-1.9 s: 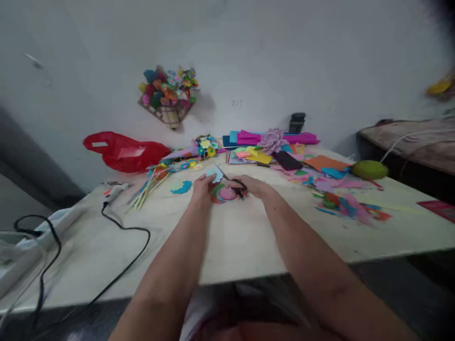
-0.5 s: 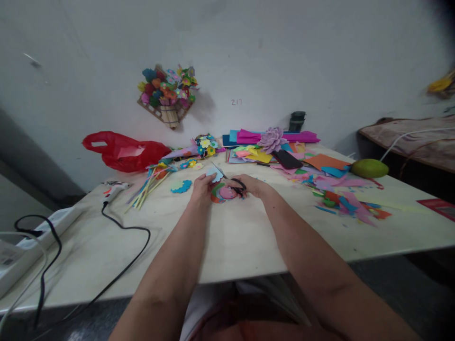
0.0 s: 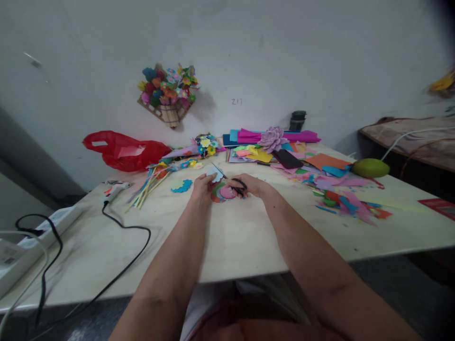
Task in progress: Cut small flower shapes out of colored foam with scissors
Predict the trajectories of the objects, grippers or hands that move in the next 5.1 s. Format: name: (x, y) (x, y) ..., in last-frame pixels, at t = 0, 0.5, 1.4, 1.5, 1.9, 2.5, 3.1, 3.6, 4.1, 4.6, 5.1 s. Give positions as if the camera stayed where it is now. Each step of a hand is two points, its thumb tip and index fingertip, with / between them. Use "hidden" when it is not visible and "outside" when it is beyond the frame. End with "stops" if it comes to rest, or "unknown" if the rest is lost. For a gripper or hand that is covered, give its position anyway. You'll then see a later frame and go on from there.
black-handled scissors: (230, 180) (230, 180) (229, 178) (229, 178) (230, 177) (230, 176) (229, 175) (229, 175) (229, 175) (239, 167) (236, 169)
light blue foam piece: (215, 174) (215, 174) (216, 174) (216, 175) (218, 176) (221, 175) (221, 174) (221, 175) (220, 174) (223, 177) (229, 183)
left hand: (217, 174)/(215, 172) (216, 175)/(215, 173) (216, 174)/(214, 172) (216, 174)/(214, 172) (217, 174)/(214, 173) (218, 174)/(214, 175) (219, 174)/(215, 176) (218, 174)/(214, 175) (217, 174)/(213, 175) (221, 176)/(217, 177) (229, 182)/(224, 181)
right hand: (226, 183)/(227, 189) (226, 184)/(227, 190) (225, 184)/(231, 188) (225, 184)/(232, 188) (226, 180)/(231, 185) (224, 178)/(228, 183) (222, 177)/(227, 182) (221, 178)/(226, 182) (220, 179)/(227, 183) (229, 170)/(234, 170) (232, 177)/(231, 169)

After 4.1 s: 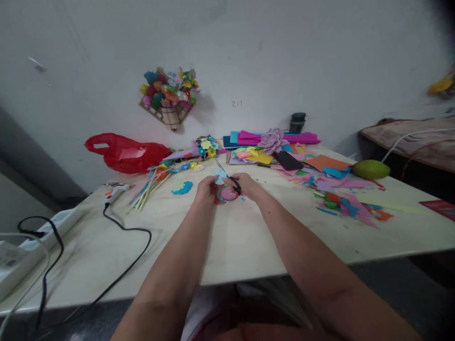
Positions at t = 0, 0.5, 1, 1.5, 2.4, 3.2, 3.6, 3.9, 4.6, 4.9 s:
black-handled scissors: (229, 177) (239, 169) (236, 171) (236, 170) (230, 180) stops
light blue foam piece: (220, 176) (223, 179) (229, 185) (223, 177) (216, 177) (217, 178) stops
left hand: (218, 176)/(213, 177) (221, 177)/(217, 179) (230, 183)/(225, 183) (226, 178)/(222, 177) (218, 177)/(215, 174) stops
right hand: (221, 181)/(227, 185) (229, 172)/(234, 171) (232, 179)/(232, 171) (231, 179)/(231, 171) (225, 186)/(232, 190) (227, 188)/(233, 193) (228, 187)/(230, 193) stops

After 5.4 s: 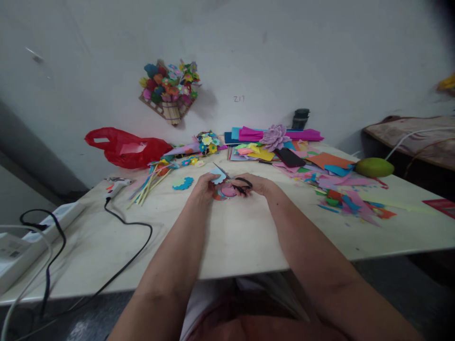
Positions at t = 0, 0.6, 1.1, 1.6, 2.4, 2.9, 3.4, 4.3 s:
right hand: (229, 183)/(230, 189) (229, 183)/(231, 189) (229, 183)/(231, 188) (229, 183)/(232, 188) (227, 180)/(233, 185) (226, 176)/(229, 182) (225, 172)/(227, 180) (220, 176)/(225, 180)

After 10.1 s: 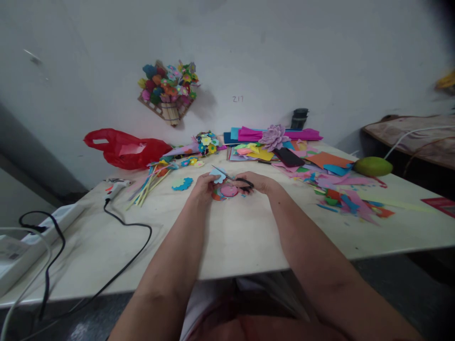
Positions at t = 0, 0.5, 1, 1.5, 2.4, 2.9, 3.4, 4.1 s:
right hand: (232, 185)/(238, 189) (232, 185)/(238, 189) (231, 184)/(236, 187) (229, 182)/(233, 184) (225, 178)/(230, 181) (222, 178)/(228, 181) (222, 180)/(228, 182) (226, 176)/(231, 176)

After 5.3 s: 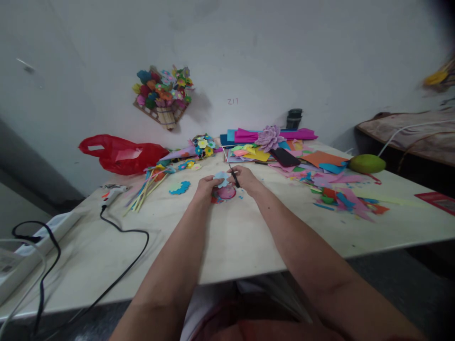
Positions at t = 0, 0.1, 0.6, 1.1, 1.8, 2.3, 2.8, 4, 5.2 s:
black-handled scissors: (232, 170) (232, 171) (231, 175) (228, 177) stops
light blue foam piece: (223, 179) (221, 178) (214, 174) stops
left hand: (225, 180)/(220, 180) (224, 178)/(219, 179) (216, 173)/(212, 174) stops
right hand: (229, 180)/(228, 172) (228, 180)/(228, 173) (223, 177)/(228, 181) (223, 181)/(228, 186) stops

